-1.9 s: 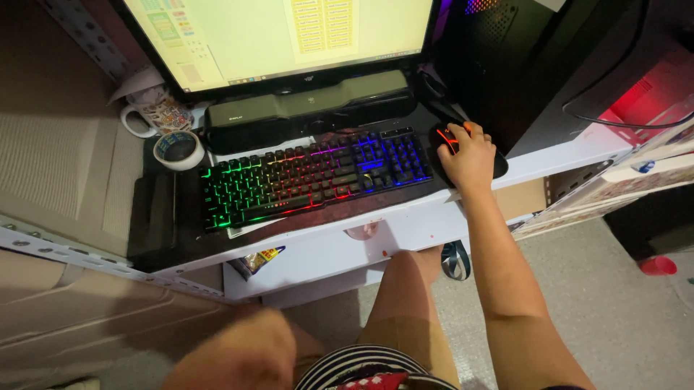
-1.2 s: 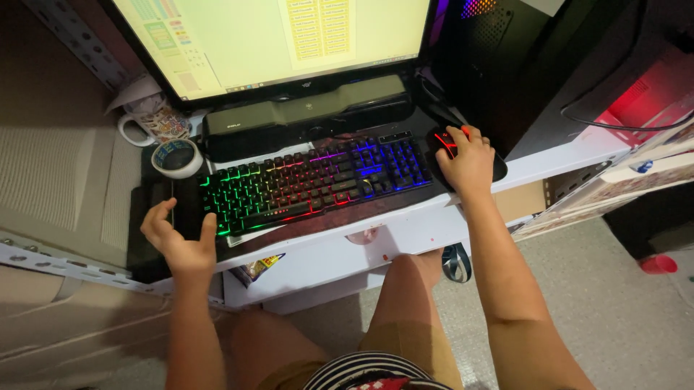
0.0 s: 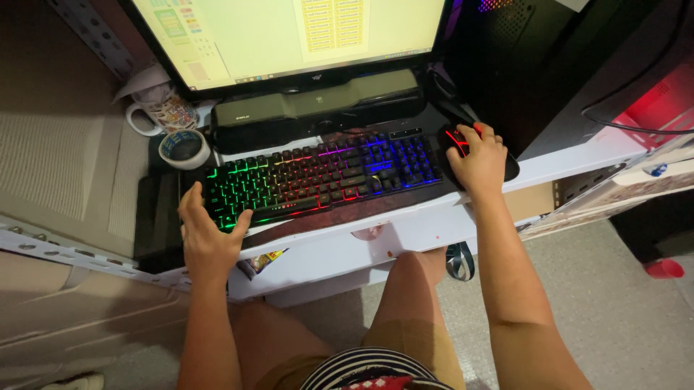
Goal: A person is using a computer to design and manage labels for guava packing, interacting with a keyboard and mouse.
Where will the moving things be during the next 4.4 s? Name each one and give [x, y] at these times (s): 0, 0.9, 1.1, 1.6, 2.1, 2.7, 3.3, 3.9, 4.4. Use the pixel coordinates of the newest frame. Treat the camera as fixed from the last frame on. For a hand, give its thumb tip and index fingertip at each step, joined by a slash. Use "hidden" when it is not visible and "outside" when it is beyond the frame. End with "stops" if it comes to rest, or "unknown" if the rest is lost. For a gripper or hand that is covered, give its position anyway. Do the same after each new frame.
left hand: [250, 211]/[199, 186] [254, 214]/[201, 181] [251, 210]/[199, 177] [250, 205]/[202, 177] [243, 201]/[204, 180] [240, 203]/[202, 184] [245, 207]/[208, 188] [247, 208]/[213, 190] [247, 208]/[214, 190]

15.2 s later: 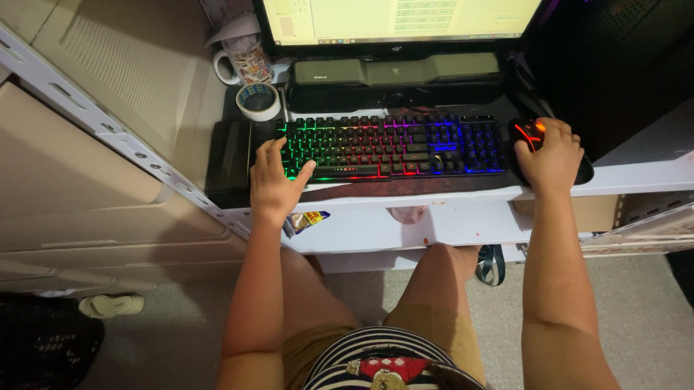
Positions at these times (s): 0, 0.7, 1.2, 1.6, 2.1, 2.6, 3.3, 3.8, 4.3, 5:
right hand: [523, 143]/[541, 121] [522, 143]/[535, 114] [519, 146]/[526, 121] [519, 146]/[525, 122] [519, 146]/[526, 122] [521, 144]/[527, 121] [518, 145]/[535, 112] [515, 139]/[523, 118] [516, 137]/[528, 115] [521, 134]/[541, 116]

